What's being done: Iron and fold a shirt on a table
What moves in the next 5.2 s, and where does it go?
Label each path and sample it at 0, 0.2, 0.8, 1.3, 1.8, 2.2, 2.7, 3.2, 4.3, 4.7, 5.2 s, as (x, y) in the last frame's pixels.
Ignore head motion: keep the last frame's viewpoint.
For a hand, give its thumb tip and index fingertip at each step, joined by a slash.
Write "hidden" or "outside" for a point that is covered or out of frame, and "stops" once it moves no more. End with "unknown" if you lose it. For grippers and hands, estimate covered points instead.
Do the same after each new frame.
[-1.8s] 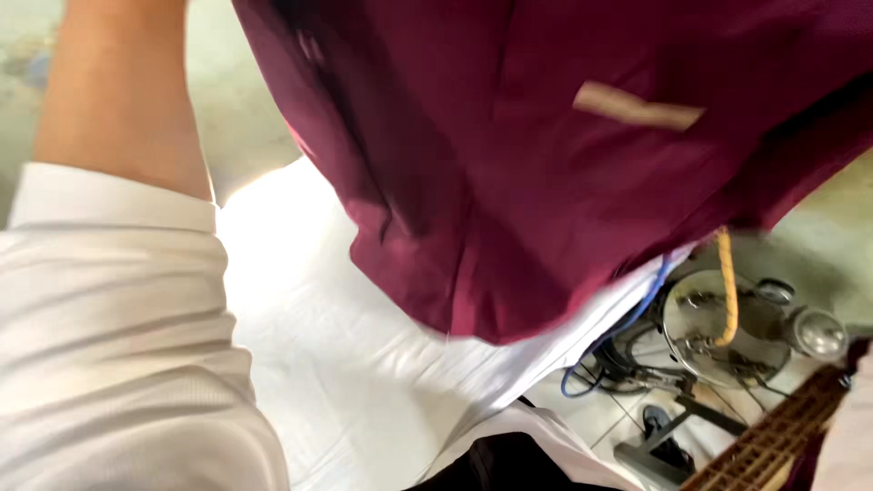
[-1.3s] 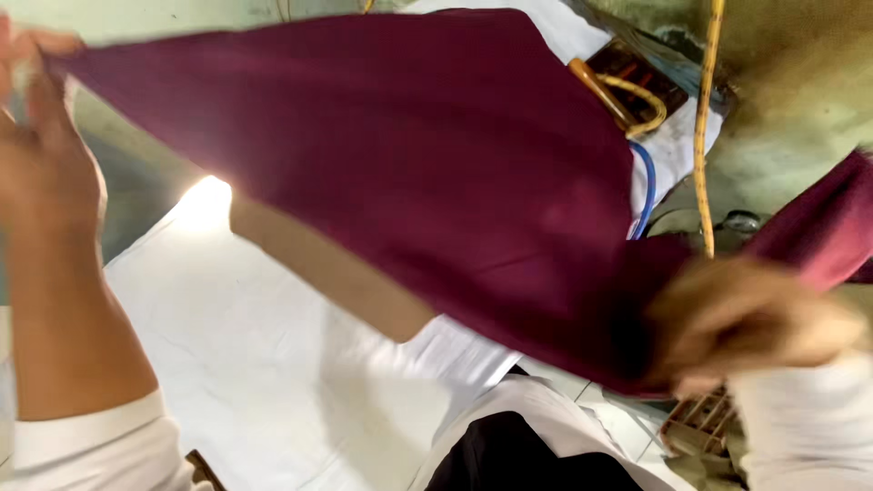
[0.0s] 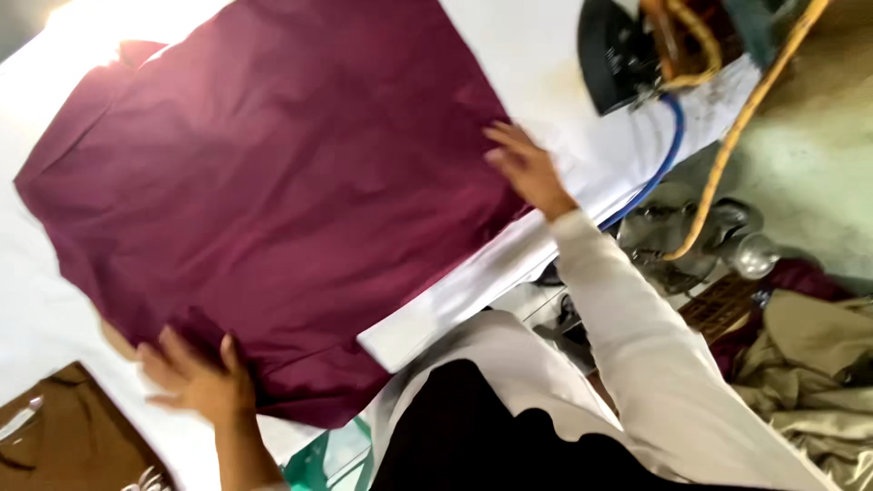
maroon long-sleeved shirt: (280, 191) (289, 178) (301, 185) (333, 170) (298, 201) (300, 188) (274, 178) (247, 172) (268, 143) (270, 162) (286, 166)
left hand: (237, 332)/(177, 326) (285, 383)/(217, 423) (312, 416)/(298, 443) (196, 475)/(155, 483) (62, 268)/(5, 242) (83, 270)/(29, 232) (34, 223)/(39, 227) (91, 153)/(29, 127) (127, 146)/(95, 135) (179, 253)/(122, 248) (236, 296)/(174, 293)
right hand: (484, 167)/(486, 131) (560, 170)/(563, 176) (502, 165)/(514, 129) (494, 159)/(505, 117) (198, 8)/(207, 13) (140, 12)/(172, 7) outside outside outside (405, 72)/(399, 26) (472, 142)/(484, 103)

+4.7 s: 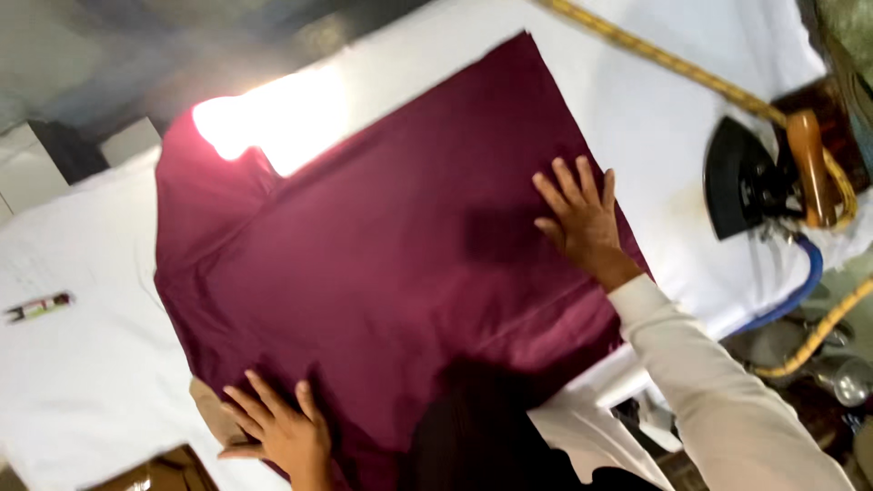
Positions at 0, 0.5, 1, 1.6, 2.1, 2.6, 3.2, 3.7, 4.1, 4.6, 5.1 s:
maroon long-sleeved shirt: (389, 280) (406, 288) (397, 293) (405, 293) (410, 291) (404, 299) (406, 298) (404, 288) (418, 288) (406, 274) (396, 303)
black steam iron with wooden handle: (757, 177) (757, 177) (744, 174) (550, 216) (507, 83) (274, 243) (328, 265) (571, 132) (330, 292) (257, 355) (616, 200)
left hand: (305, 376)/(251, 366) (350, 420)/(293, 412) (338, 418)/(281, 408) (343, 310)/(301, 300) (167, 307)/(132, 308) (179, 306)/(148, 293) (220, 425)/(226, 422) (233, 452)/(236, 446) (244, 456)/(227, 451) (245, 445)/(219, 453) (248, 461)/(223, 477)
right hand: (536, 213)/(536, 171) (590, 281)/(609, 248) (789, 183)/(827, 151) (584, 219)/(571, 193) (520, 60)/(516, 46) (267, 254)/(248, 238) (325, 272)/(318, 277) (595, 125)/(588, 101) (331, 307)/(314, 299) (238, 379)/(241, 368) (631, 217)/(637, 201)

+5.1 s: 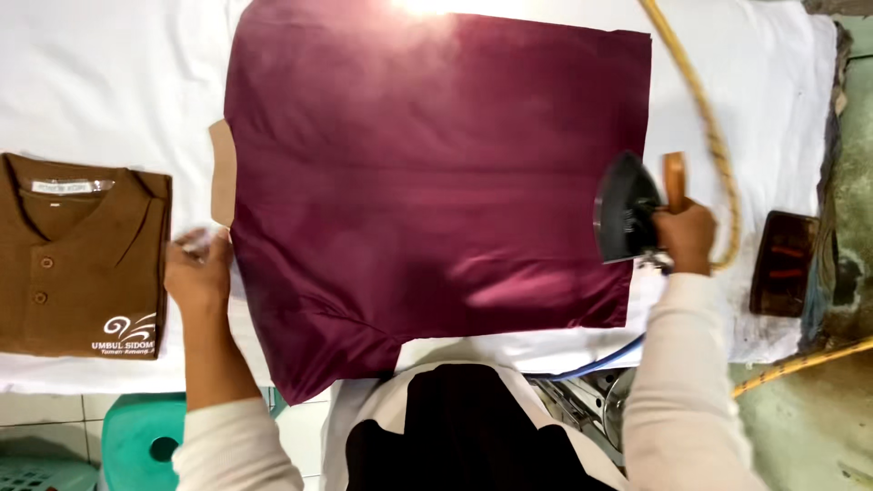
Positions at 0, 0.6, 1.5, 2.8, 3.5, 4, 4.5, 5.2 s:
maroon long-sleeved shirt: (430, 177) (451, 165) (418, 152) (427, 177) (460, 193) (432, 170) (415, 157) (399, 162)
black steam iron with wooden handle: (636, 209) (360, 247) (628, 279) (563, 320) (275, 301) (542, 277) (729, 285) (705, 262)
left hand: (222, 226)/(189, 225) (241, 294)/(238, 293) (259, 332)/(243, 344) (275, 369)/(251, 382) (282, 389)/(278, 397) (256, 360)/(241, 362) (246, 348)/(217, 353) (282, 392)/(256, 368)
right hand: (652, 214)/(660, 208) (373, 266)/(366, 243) (646, 296)/(654, 279) (589, 334)/(582, 322) (269, 321)/(266, 315) (568, 289)/(560, 276) (761, 273)/(835, 272) (794, 285)/(833, 267)

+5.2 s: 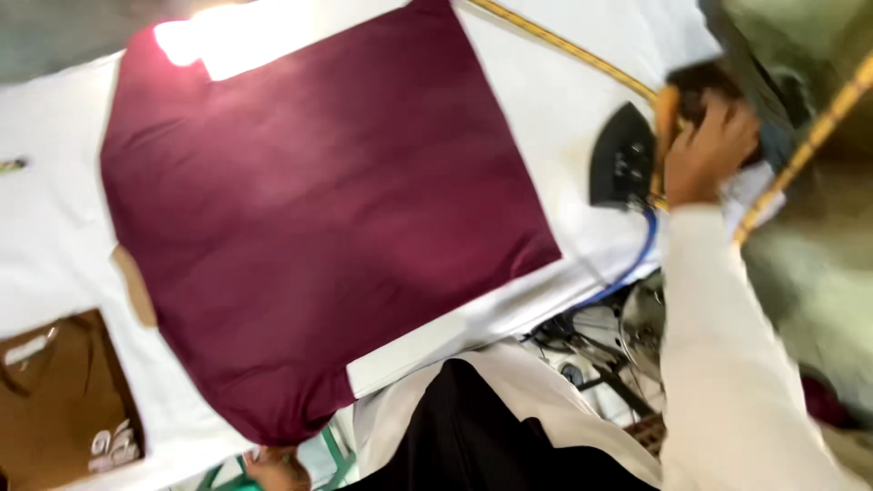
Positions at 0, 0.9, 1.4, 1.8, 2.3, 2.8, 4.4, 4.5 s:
maroon long-sleeved shirt: (321, 205) (297, 171) (298, 163) (254, 152) (247, 164) (262, 156) (269, 160) (271, 160)
left hand: (296, 447)/(265, 434) (67, 312)/(78, 305) (154, 249)/(153, 255) (209, 294)/(201, 278) (168, 331)/(163, 334) (214, 282)/(192, 260) (167, 279)/(126, 266) (158, 277)/(122, 267)
right hand: (693, 141)/(709, 106) (519, 167)/(520, 149) (478, 180)/(502, 152) (268, 249)/(273, 230) (209, 110)/(213, 110) (260, 312)/(237, 275) unknown

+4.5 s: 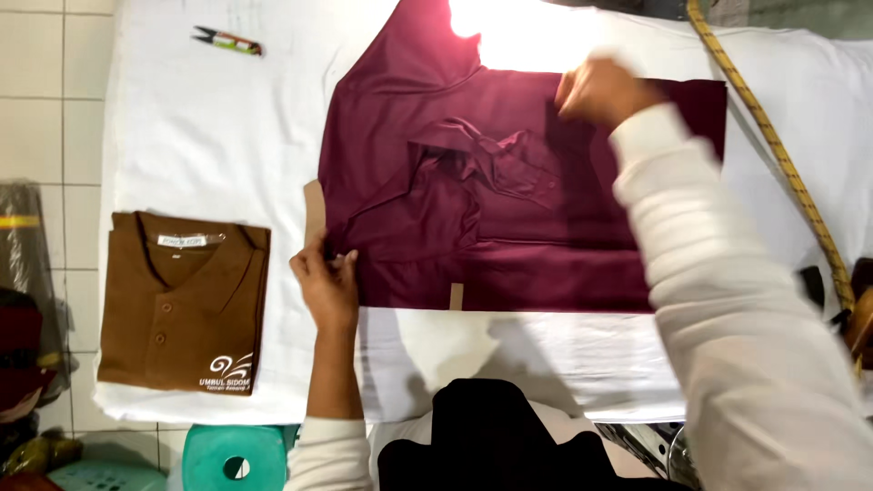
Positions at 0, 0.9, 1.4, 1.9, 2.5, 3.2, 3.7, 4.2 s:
maroon long-sleeved shirt: (511, 191) (506, 191) (510, 189) (524, 182) (526, 192) (525, 192) (523, 197) (531, 194)
left hand: (353, 251)/(328, 228) (354, 261)/(329, 237) (355, 259)/(330, 236) (353, 263)/(340, 240) (345, 276)/(349, 272) (424, 263)/(395, 227) (517, 240)/(510, 196) (407, 297)/(381, 256)
right hand: (576, 97)/(572, 91) (654, 72)/(673, 49) (591, 112)/(589, 103) (753, 18)/(745, 20) (675, 286)/(672, 274) (544, 172)/(557, 179) (624, 263)/(651, 235) (617, 264)/(644, 234)

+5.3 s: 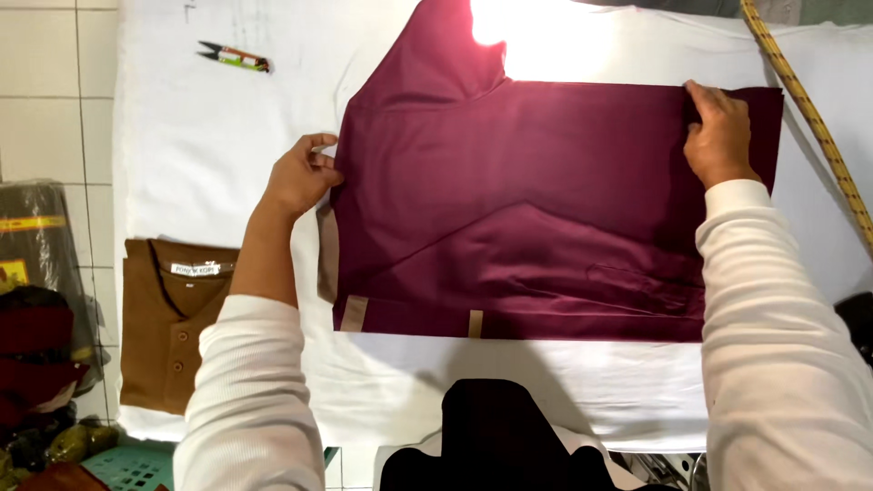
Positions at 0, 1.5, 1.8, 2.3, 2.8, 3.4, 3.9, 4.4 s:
maroon long-sleeved shirt: (532, 205) (537, 253) (544, 255) (546, 252) (554, 262) (542, 268) (536, 260) (563, 312)
left hand: (337, 178)/(338, 145) (325, 176)/(342, 185) (330, 180)/(348, 186) (444, 222)/(413, 171) (457, 220)/(421, 168) (334, 285)/(306, 252) (312, 354)/(252, 358) (515, 394)/(529, 387)
right hand: (703, 126)/(691, 81) (531, 311)/(514, 303) (501, 286)/(482, 281) (535, 241)/(543, 209) (736, 290)/(737, 275) (700, 232)/(738, 199) (574, 289)/(563, 282) (536, 380)/(536, 321)

